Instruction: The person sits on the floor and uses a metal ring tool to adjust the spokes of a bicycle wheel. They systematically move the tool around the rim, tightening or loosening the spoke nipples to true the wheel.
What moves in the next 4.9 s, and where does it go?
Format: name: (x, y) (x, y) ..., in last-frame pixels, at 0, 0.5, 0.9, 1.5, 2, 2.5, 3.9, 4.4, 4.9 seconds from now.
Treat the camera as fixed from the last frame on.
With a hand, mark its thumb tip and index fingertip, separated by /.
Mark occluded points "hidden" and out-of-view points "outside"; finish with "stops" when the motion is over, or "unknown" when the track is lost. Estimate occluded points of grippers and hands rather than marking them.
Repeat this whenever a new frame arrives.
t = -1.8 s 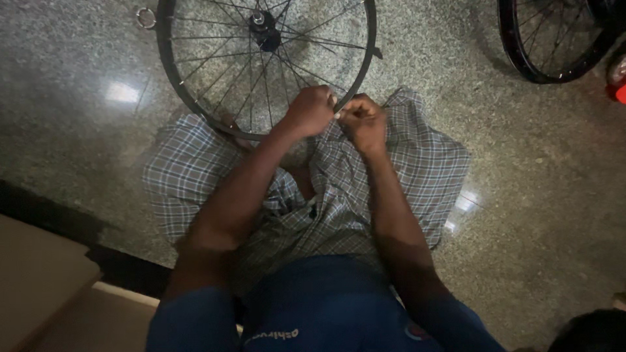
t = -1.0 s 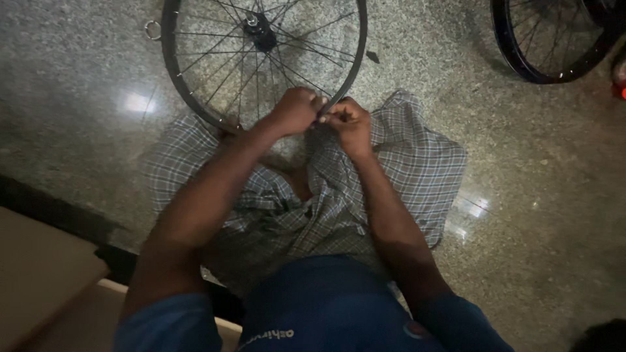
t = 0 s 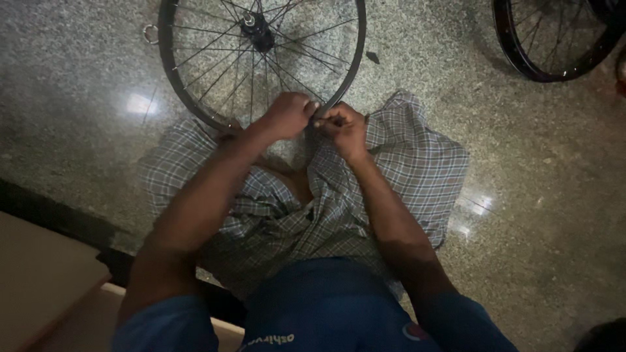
black spoked bicycle wheel: (259, 35) (260, 34) (263, 33) (269, 31) (270, 33) (257, 43) (243, 47) (249, 40) (244, 44)
left hand: (316, 104)/(305, 110) (309, 111)/(309, 114) (311, 110)/(312, 113) (309, 115)/(308, 113) (296, 117)/(289, 114) (293, 65)/(276, 58) (275, 74)/(281, 66) (293, 112)/(284, 107) (313, 101)/(304, 97)
right hand: (320, 122)/(325, 118) (321, 122)/(327, 119) (326, 124)/(331, 118) (374, 103)/(373, 90) (364, 94)/(365, 90) (344, 96)/(349, 92) (322, 110)/(328, 109) (331, 106)/(332, 108) (329, 118)/(329, 111)

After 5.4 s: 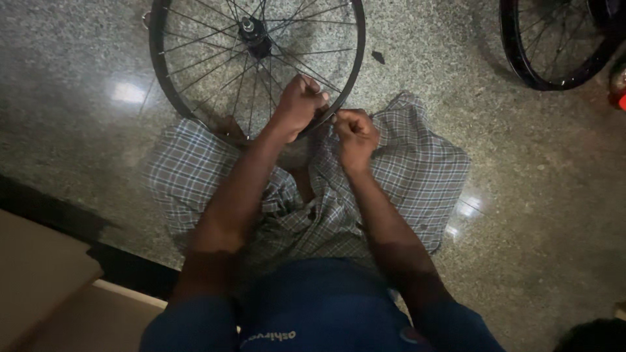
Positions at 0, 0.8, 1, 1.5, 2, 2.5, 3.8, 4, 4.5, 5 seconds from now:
left hand: (327, 94)/(317, 89) (324, 100)/(314, 96) (321, 102)/(315, 97) (329, 110)/(330, 104) (336, 101)/(330, 102) (329, 103)/(326, 103) (319, 105)/(314, 106) (322, 102)/(314, 107) (316, 110)/(314, 112) (324, 109)/(314, 111)
right hand: (341, 121)/(340, 115) (327, 118)/(333, 114) (327, 119)/(332, 113) (335, 118)/(337, 113) (338, 118)/(339, 113) (332, 116)/(335, 112) (322, 123)/(326, 120) (321, 124)/(326, 120) (321, 121)/(326, 118) (326, 125)/(328, 122)

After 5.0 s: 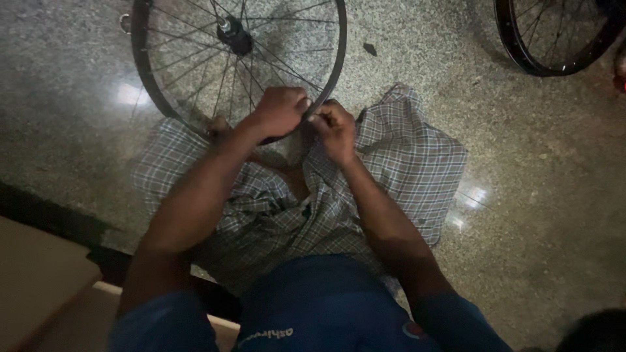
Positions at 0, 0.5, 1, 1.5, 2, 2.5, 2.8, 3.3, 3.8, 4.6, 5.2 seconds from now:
black spoked bicycle wheel: (237, 38) (244, 38) (236, 43) (272, 36) (268, 32) (259, 32) (259, 36) (261, 36) (259, 35) stops
left hand: (309, 101)/(299, 104) (307, 105)/(312, 95) (318, 97)/(311, 93) (328, 112)/(325, 104) (334, 103)/(332, 104) (332, 97)/(330, 106) (331, 99)/(331, 107) (331, 98)/(332, 106) (332, 99)/(330, 108) (334, 97)/(327, 107) (326, 96)/(325, 100)
right hand: (312, 117)/(314, 114) (334, 98)/(350, 75) (333, 116)/(333, 99) (412, 36)/(415, 26) (393, 46)/(390, 36) (365, 98)/(368, 98) (346, 118)/(348, 111) (336, 120)/(349, 100) (339, 112)/(352, 105) (337, 113)/(339, 111) (334, 111)/(337, 107)

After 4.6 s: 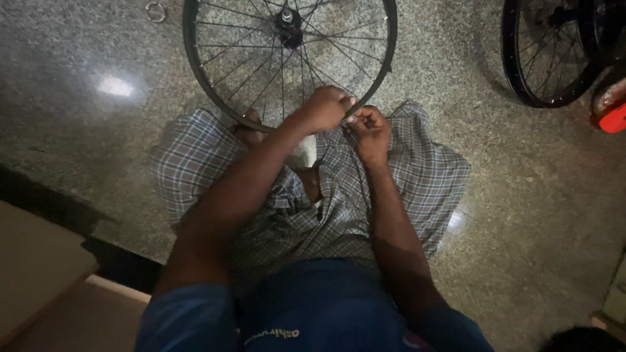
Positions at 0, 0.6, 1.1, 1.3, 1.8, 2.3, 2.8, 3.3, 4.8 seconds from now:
black spoked bicycle wheel: (290, 30) (288, 27) (284, 26) (285, 26) (286, 24) (290, 19) (293, 17) (294, 20) (319, 30)
left hand: (351, 102)/(342, 111) (343, 100)/(341, 103) (345, 97)/(335, 104) (343, 101)/(335, 105) (336, 107)/(332, 107) (347, 95)/(335, 108) (346, 96)/(336, 105) (338, 110)/(332, 109) (338, 130)/(336, 124)
right hand: (352, 118)/(355, 116) (349, 116)/(353, 112) (345, 118)/(346, 118) (345, 118)/(344, 116) (343, 120)/(346, 116) (348, 118)/(351, 113) (347, 116)/(350, 112) (355, 117)/(355, 115) (189, 63)/(180, 48)

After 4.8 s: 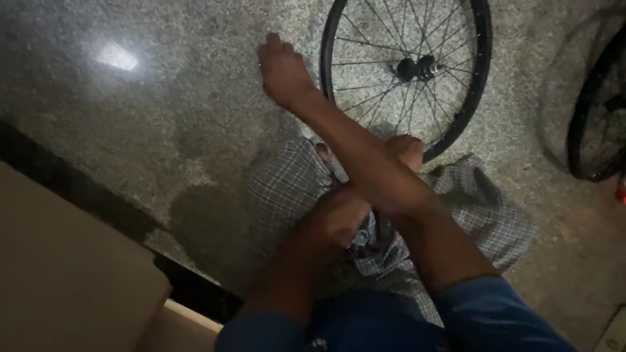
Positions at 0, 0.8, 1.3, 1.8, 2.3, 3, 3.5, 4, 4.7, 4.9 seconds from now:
black spoked bicycle wheel: (411, 68) (373, 98) (402, 110) (484, 201) (481, 204) (489, 206) (479, 214) (476, 222) (485, 206) (474, 208)
metal ring spoke wrench: hidden (412, 136) (439, 157) (492, 250) (528, 229) (511, 207) (478, 203) (484, 203) (496, 213) (483, 210)
left hand: (405, 169)/(402, 161) (301, 80)/(279, 71) (326, 85)/(318, 66) (416, 145)/(412, 151) (401, 161)/(395, 162) (419, 132)/(421, 127) (424, 145)/(424, 140) (397, 188)/(396, 171) (420, 159)/(413, 151) (393, 198)/(388, 187)
right hand: (273, 73)/(268, 57) (418, 137)/(420, 125) (443, 154)/(443, 143) (491, 248)/(493, 242) (516, 230)/(521, 224) (485, 209)/(495, 208) (454, 204)/(468, 199) (454, 203)/(469, 198) (471, 212)/(478, 211) (458, 209)/(468, 207)

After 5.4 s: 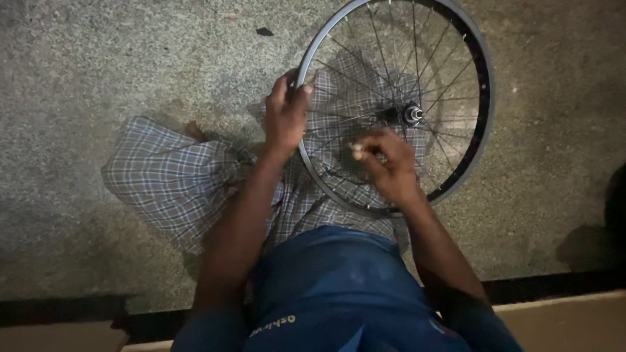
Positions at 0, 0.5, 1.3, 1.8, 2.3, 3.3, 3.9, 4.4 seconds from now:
metal ring spoke wrench: (357, 148) (347, 119) (350, 126) (354, 143) (345, 134) (345, 153) (324, 157) (321, 159)
left hand: (309, 89)/(302, 77) (308, 136)/(302, 133) (311, 140)/(314, 145) (301, 98)/(303, 92) (303, 113)/(307, 104) (322, 115)/(310, 78) (319, 119)/(310, 86) (319, 118)/(309, 87)
right hand: (357, 153)/(361, 145) (346, 125)/(349, 115) (349, 133)/(354, 124) (353, 149)/(359, 144) (349, 144)/(350, 136) (349, 160)/(349, 154) (326, 163)/(324, 151) (326, 161)/(323, 146)

